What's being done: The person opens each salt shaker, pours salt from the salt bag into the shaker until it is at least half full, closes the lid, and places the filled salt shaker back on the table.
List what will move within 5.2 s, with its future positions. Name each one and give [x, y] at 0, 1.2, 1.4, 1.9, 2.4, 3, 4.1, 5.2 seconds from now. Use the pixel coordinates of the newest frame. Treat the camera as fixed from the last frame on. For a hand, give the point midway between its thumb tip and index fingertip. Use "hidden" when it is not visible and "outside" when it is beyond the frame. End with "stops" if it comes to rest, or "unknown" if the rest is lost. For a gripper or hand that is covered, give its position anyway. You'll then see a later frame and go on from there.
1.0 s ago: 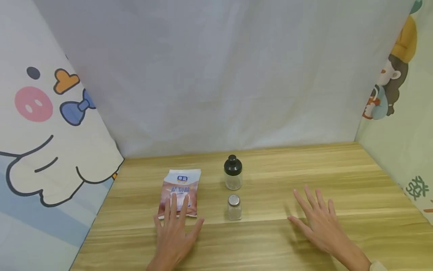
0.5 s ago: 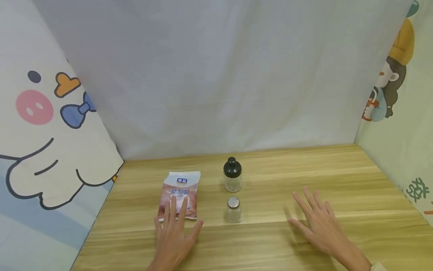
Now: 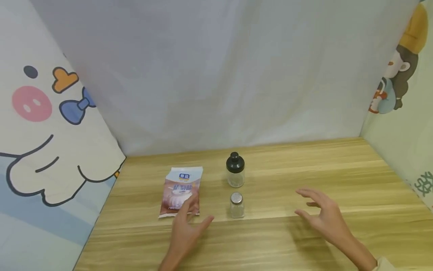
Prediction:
left hand: [203, 200] [224, 199] [226, 198] [231, 198] stops
right hand: [289, 197] [266, 190] [261, 190] [246, 193] [234, 195] [231, 195] stops

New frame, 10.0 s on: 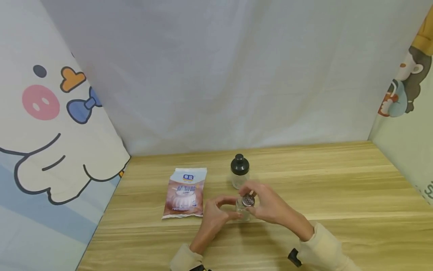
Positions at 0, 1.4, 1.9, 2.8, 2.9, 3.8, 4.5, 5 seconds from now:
small silver shaker cap: [248, 200] [292, 237] [298, 249] stops
left hand: [236, 202] [236, 203] [236, 203] [224, 184] [224, 181] [232, 169] [235, 169] [235, 169]
right hand: [239, 199] [278, 233] [281, 244] [285, 196] [284, 190] [254, 161] [235, 164] [235, 164]

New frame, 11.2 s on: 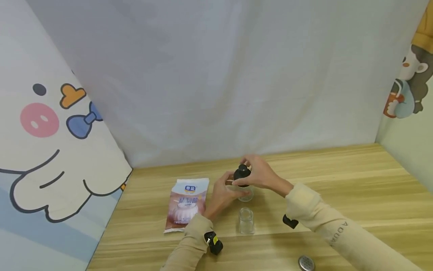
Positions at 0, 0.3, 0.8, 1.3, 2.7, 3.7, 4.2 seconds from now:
black jar lid with knob: [242, 174] [242, 174] [243, 175] [243, 175] [242, 173] [262, 182] [284, 209]
right hand: [233, 173] [233, 175] [234, 173] [236, 174] [233, 173] [252, 183] [272, 208]

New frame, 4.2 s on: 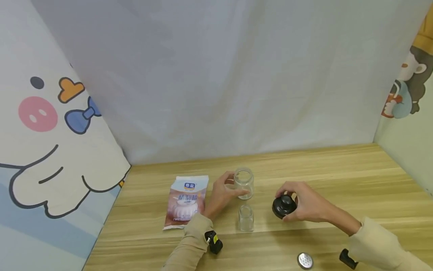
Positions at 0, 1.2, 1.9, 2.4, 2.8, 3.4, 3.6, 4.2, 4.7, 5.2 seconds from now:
black jar lid with knob: [284, 206] [301, 232] [303, 237] stops
pink and white salt bag: [187, 202] [187, 202] [187, 202] [187, 202] [187, 202] [186, 201] [184, 202] [179, 206] [179, 207] [179, 203]
left hand: [240, 180] [240, 179] [223, 176] [196, 170] [185, 170] [187, 174] [185, 176] [177, 180] [176, 182] [174, 173]
right hand: [272, 205] [287, 230] [280, 210] [246, 217] [209, 224] [195, 214] [195, 215] [196, 218] [197, 220] [202, 215]

